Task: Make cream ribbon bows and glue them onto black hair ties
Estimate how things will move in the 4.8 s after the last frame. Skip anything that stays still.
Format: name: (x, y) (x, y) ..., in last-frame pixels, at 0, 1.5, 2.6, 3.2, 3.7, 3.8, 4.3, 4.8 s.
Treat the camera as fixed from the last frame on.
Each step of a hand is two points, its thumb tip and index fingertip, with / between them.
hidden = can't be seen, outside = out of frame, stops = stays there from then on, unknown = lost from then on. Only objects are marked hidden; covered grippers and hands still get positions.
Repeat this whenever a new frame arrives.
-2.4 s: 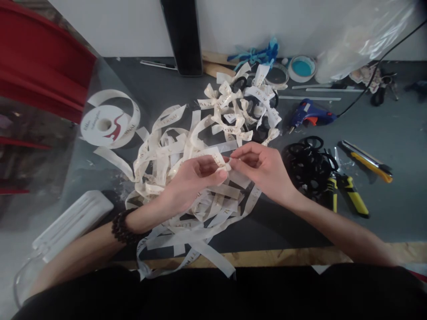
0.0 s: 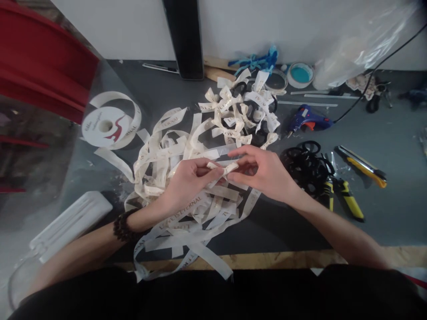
cream ribbon bow: (223, 169) (226, 169) (226, 176) (224, 181) (225, 176) (225, 176) (225, 178) (225, 175)
left hand: (226, 171)/(225, 171) (221, 173)/(226, 169) (221, 174)/(224, 175) (225, 181)/(218, 181) (224, 176)/(219, 175) (223, 177)/(219, 174) (225, 178)/(218, 169) (222, 176)/(228, 174)
right hand: (229, 173)/(229, 157) (232, 173)/(225, 160) (235, 172)/(230, 177) (232, 175)/(222, 178) (234, 172)/(230, 178) (234, 172)/(231, 178) (232, 174)/(220, 174) (231, 173)/(229, 178)

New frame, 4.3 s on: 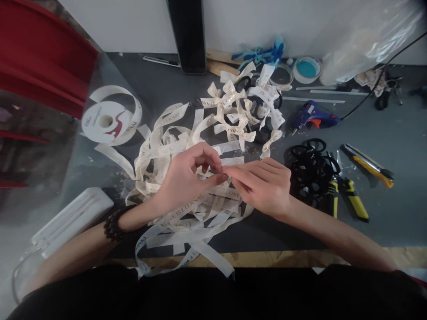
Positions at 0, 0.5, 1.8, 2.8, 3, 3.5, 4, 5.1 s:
cream ribbon bow: (228, 176) (228, 173) (225, 172) (225, 174) (222, 172) (222, 173) (223, 175) (225, 167)
left hand: (228, 176)/(221, 167) (225, 173)/(231, 171) (224, 169)/(213, 161) (226, 177)/(224, 178) (224, 171)/(224, 178) (226, 174)/(223, 179) (226, 178)/(222, 179) (224, 168)/(224, 161)
right hand: (236, 172)/(223, 172) (234, 171)/(232, 176) (231, 175)/(232, 179) (233, 170)/(228, 174) (233, 171)/(229, 174) (232, 170)/(227, 175) (232, 171)/(227, 176) (225, 174)/(226, 162)

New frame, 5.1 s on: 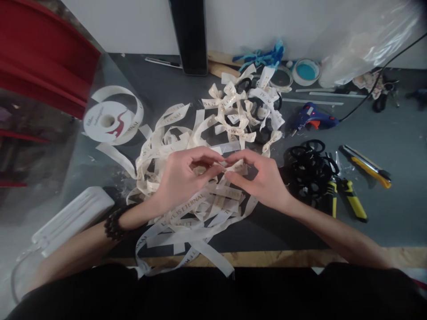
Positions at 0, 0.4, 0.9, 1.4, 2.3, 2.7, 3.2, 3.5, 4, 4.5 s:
cream ribbon bow: (225, 167) (226, 170) (226, 172) (225, 172) (225, 179) (227, 177) (225, 182) (226, 179) stops
left hand: (225, 167)/(225, 161) (224, 174)/(222, 172) (220, 172)/(223, 176) (225, 180)/(223, 175) (225, 182)/(220, 184) (229, 178)/(224, 182) (227, 192)/(221, 186) (229, 183)/(224, 183) (226, 177)/(218, 189) (227, 180)/(224, 181)
right hand: (226, 174)/(227, 162) (228, 174)/(229, 170) (228, 175)/(228, 172) (229, 176)/(230, 171) (228, 181)/(225, 174) (228, 179)/(227, 170) (226, 183)/(226, 175) (226, 180)/(226, 174) (226, 184)/(225, 173) (228, 179)/(226, 170)

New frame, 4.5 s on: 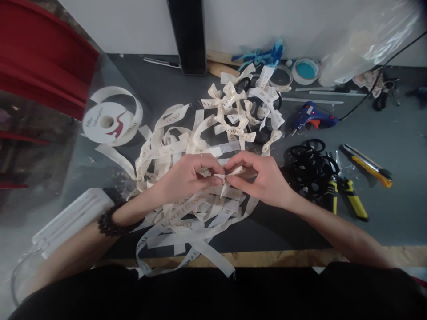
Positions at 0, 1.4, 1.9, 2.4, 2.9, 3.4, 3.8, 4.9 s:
cream ribbon bow: (224, 178) (224, 170) (223, 163) (222, 164) (225, 171) (227, 167) stops
left hand: (227, 180)/(224, 182) (225, 167)/(224, 163) (220, 158)/(220, 154) (228, 171)/(224, 161) (223, 181)/(223, 183) (229, 175)/(228, 165) (224, 169)/(230, 168) (227, 167)/(225, 170)
right hand: (228, 179)/(226, 171) (226, 178)/(226, 168) (229, 168)/(230, 164) (229, 167)/(230, 169) (223, 178)/(228, 175) (227, 168)/(226, 175) (226, 169)/(230, 175) (231, 163)/(231, 163)

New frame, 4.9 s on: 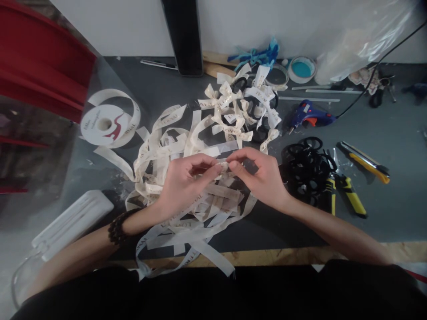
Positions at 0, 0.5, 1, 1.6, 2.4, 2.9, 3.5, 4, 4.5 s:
cream ribbon bow: (223, 166) (217, 163) (220, 166) (224, 173) (225, 174) (230, 176) (239, 194) (232, 199) (236, 188)
blue hot glue gun: (308, 112) (308, 112) (308, 112) (308, 112) (308, 112) (308, 113) (309, 114) (322, 96) (285, 122)
left hand: (224, 167)/(222, 169) (211, 152)/(212, 160) (225, 172)/(222, 163) (230, 176)/(226, 173) (229, 175)/(225, 176) (231, 179)/(228, 173) (225, 189)/(237, 201) (226, 218)/(227, 220) (227, 199)/(216, 191)
right hand: (228, 162)/(228, 163) (224, 172)/(224, 162) (228, 167)/(226, 161) (232, 164)/(227, 155) (233, 163)/(228, 153) (307, 114)/(316, 98) (307, 124)/(318, 113) (314, 115)/(330, 94) (286, 140)/(299, 119)

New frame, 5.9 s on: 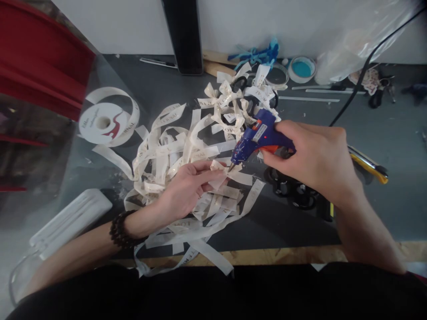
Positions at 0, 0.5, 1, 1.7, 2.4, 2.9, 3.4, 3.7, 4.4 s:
cream ribbon bow: (227, 172) (227, 170) (226, 169) (225, 168) (225, 168) (224, 167) (222, 165) stops
blue hot glue gun: (260, 135) (262, 134) (265, 131) (263, 131) (261, 133) (261, 139) (256, 164) (282, 156) hidden
left hand: (226, 170)/(227, 167) (225, 170)/(225, 167) (223, 169)/(222, 170) (224, 168)/(224, 167) (224, 169)/(225, 167) (222, 166)/(221, 167) (222, 165)/(219, 167) (222, 166)/(216, 168) (220, 166)/(219, 164)
right hand: (266, 148)/(273, 144) (268, 146)/(278, 142) (271, 143)/(279, 139) (272, 143)/(281, 142) (269, 145)/(279, 140) (268, 146)/(272, 141) (265, 161)/(261, 156) (277, 149)/(284, 130) unknown

